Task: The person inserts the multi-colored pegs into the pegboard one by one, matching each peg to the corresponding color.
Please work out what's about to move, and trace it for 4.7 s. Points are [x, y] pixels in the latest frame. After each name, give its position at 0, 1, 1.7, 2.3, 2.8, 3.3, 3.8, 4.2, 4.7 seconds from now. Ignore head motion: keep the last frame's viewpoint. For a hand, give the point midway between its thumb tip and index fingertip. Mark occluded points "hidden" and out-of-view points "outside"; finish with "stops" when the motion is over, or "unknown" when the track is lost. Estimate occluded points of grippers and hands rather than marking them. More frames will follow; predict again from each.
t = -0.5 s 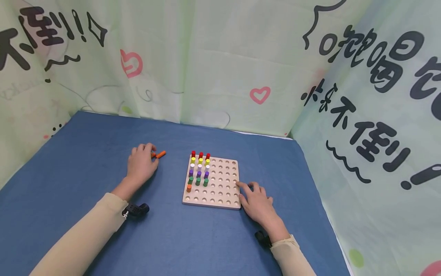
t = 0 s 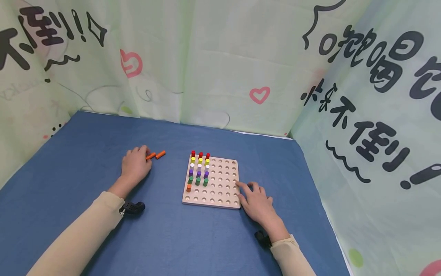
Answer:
orange peg: [151, 156] [163, 160] [196, 176] [199, 189] stops
orange peg: [161, 154] [161, 154] [161, 154] [161, 154] [161, 154] [161, 154] [161, 154] [161, 154] [169, 164]
left hand: [157, 156] [175, 160] [204, 176] [206, 184] [205, 187] [201, 178] [187, 165] [180, 166] [176, 167]

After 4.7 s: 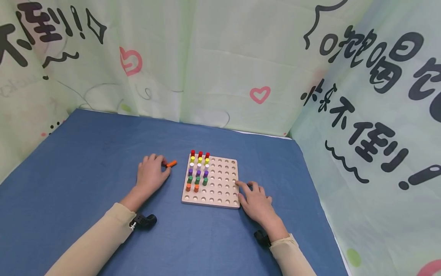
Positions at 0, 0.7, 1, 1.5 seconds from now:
orange peg: [172, 164] [171, 158] [184, 164] hidden
left hand: [175, 166] [182, 159] [193, 164] unknown

